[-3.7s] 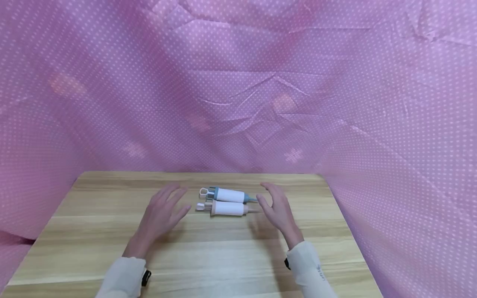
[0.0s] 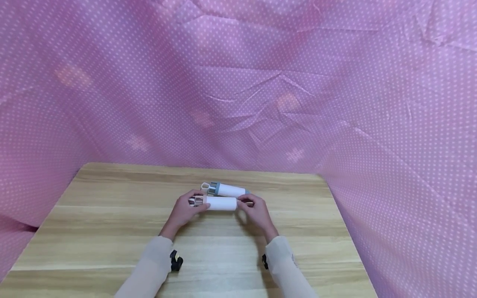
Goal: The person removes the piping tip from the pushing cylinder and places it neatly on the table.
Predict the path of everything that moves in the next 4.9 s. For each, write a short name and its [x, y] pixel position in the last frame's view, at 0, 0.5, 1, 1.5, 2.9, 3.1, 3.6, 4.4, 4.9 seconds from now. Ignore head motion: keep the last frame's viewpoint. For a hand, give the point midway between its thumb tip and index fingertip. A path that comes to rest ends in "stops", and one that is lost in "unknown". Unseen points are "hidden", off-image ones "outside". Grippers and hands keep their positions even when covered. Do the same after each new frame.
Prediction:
left hand: [204, 199] [202, 198] [199, 194] [196, 190] [194, 191] [195, 192] [193, 191] stops

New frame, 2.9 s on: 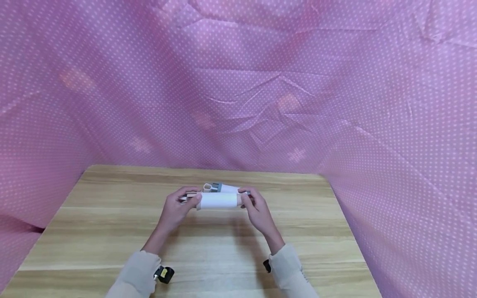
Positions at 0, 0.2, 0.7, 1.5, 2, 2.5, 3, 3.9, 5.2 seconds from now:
right hand: [237, 193] [236, 195] [235, 197] [234, 198] stops

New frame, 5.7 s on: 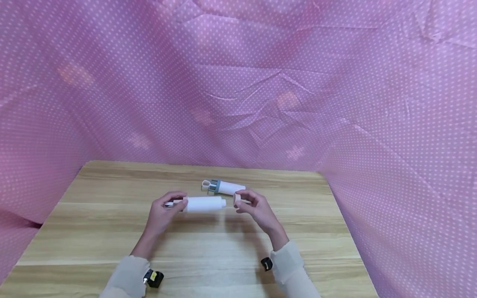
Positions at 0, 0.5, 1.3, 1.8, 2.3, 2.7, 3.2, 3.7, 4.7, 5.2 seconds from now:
white icing syringe with pink plunger: [202, 204] [196, 208] [189, 216] [187, 215] [187, 216] [187, 217] outside stops
pink coupler ring: [237, 199] [239, 202] [241, 203] [241, 203] [241, 202] [240, 203] [240, 200] [237, 198] [226, 199] [226, 200]
left hand: [183, 198] [178, 201] [170, 209] [168, 209] [168, 207] [172, 213] [170, 205] [190, 200] [219, 201] [221, 201]
right hand: [233, 198] [235, 200] [237, 200] [237, 201] [237, 201] [236, 201] [236, 198] [233, 198] [221, 198] [221, 199]

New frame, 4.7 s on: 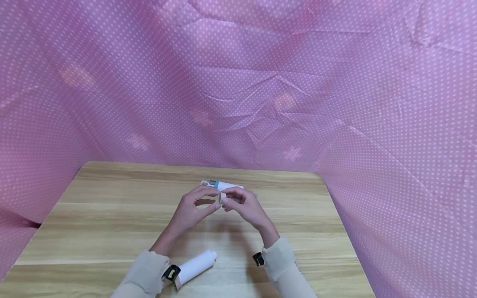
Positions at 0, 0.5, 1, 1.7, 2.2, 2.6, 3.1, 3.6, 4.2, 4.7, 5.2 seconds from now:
thin pink piping tip: hidden hidden [226, 199] [227, 195] [227, 195] [226, 196] [224, 198] [216, 198] stops
right hand: [219, 196] [219, 198] [222, 201] [231, 196] [229, 195] [226, 197] [225, 199] [224, 201] [223, 200] [222, 196] [219, 196]

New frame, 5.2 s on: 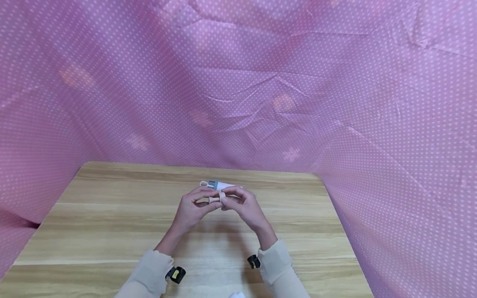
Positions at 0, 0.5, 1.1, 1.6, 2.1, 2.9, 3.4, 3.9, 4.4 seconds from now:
pink coupler ring: [222, 197] [224, 197] [227, 197] [234, 200] [242, 205] [245, 211] stops
thin pink piping tip: [214, 199] [215, 198] [215, 197] [216, 200] [217, 205] [218, 212] stops
left hand: [216, 198] [215, 196] [211, 197] [210, 199] [210, 203] [210, 210] [212, 212] [213, 212] [210, 209]
right hand: [218, 196] [220, 195] [224, 194] [230, 198] [237, 203] [240, 209] [240, 210] [238, 213] [241, 209]

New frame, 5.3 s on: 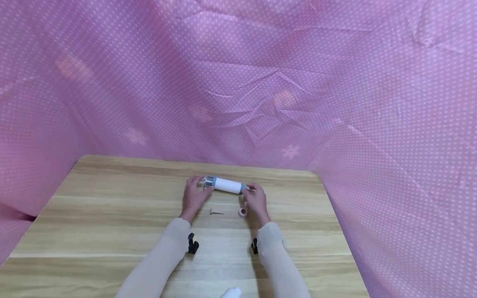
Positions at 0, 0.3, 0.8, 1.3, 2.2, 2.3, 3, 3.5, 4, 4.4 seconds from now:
white and blue icing syringe: [226, 185] [228, 186] [227, 187] [222, 187] [217, 186] [217, 187] [219, 190] stops
left hand: [206, 182] [208, 181] [206, 178] [205, 177] [196, 179] [196, 179] [197, 184] stops

